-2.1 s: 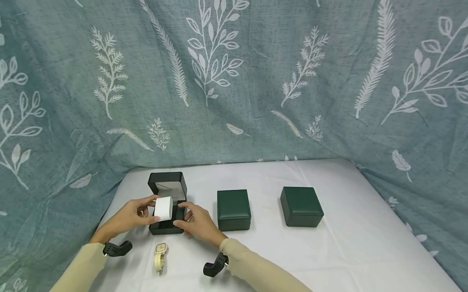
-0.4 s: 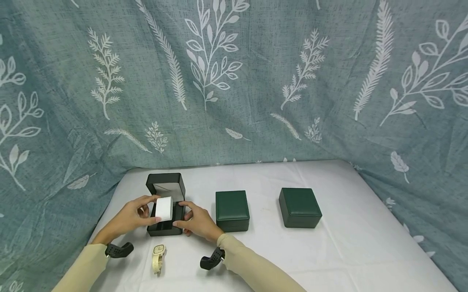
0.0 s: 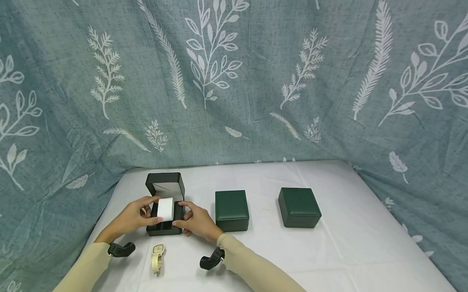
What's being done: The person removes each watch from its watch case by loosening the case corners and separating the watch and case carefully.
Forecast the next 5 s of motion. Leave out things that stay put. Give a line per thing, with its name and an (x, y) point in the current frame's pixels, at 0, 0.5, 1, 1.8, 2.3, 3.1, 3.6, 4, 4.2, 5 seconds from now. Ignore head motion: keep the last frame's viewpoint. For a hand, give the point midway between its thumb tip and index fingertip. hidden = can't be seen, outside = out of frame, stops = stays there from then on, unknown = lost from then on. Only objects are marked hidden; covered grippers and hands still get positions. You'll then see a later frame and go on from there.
left hand: (170, 204) (170, 207) (172, 207) (172, 207) (173, 206) (196, 201) (211, 203) (215, 203) (217, 203) (220, 203)
right hand: (183, 210) (184, 211) (183, 210) (183, 209) (185, 204) (196, 200) (213, 197) (228, 195) (235, 196) (247, 203)

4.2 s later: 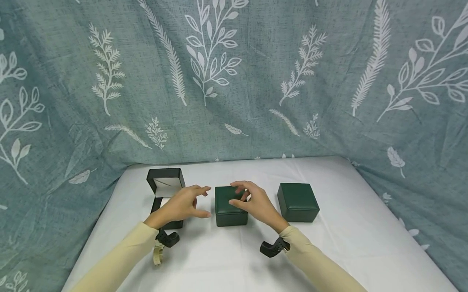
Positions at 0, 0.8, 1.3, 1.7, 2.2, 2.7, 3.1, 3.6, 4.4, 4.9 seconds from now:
left hand: (217, 199) (220, 199) (223, 202) (225, 204) (229, 206) (229, 206) (228, 206) (225, 205) (223, 201) (224, 201)
right hand: (235, 192) (247, 199) (248, 201) (247, 201) (247, 201) (246, 202) (246, 202) (247, 199) (245, 190) (244, 185)

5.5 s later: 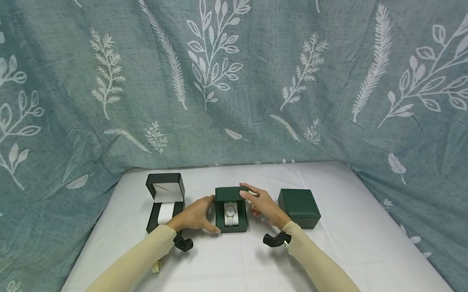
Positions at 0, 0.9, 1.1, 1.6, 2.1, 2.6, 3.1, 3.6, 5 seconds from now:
right hand: (246, 187) (250, 180) (249, 180) (249, 178) (250, 184) (250, 198) (249, 207) stops

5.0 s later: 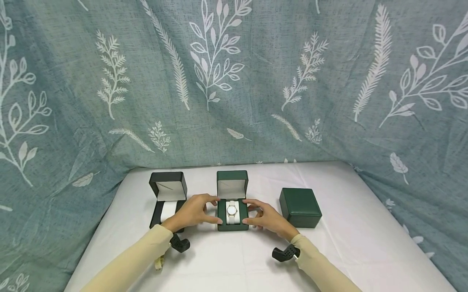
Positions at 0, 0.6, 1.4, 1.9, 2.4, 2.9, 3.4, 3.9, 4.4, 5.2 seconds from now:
left hand: (227, 208) (235, 209) stops

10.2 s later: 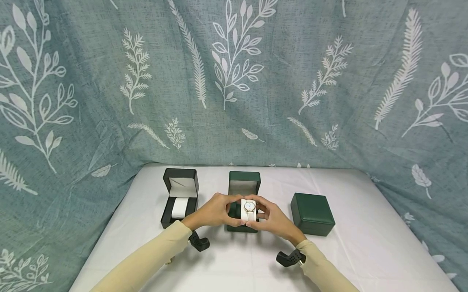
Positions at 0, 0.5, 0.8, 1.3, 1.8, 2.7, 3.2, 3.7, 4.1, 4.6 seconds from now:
round watch with white strap: (250, 208) (251, 208) (250, 208) (252, 209) (260, 208) (263, 217) (259, 222) (255, 230) (251, 237) (249, 243)
white watch cushion: (246, 211) (245, 210) (244, 209) (245, 211) (240, 210) (239, 207) stops
left hand: (251, 207) (249, 206) (249, 206) (249, 207) (244, 205) (242, 203) stops
right hand: (251, 208) (252, 207) (252, 206) (254, 207) (263, 206) (265, 215) (262, 219) (259, 227) (255, 232) (252, 236)

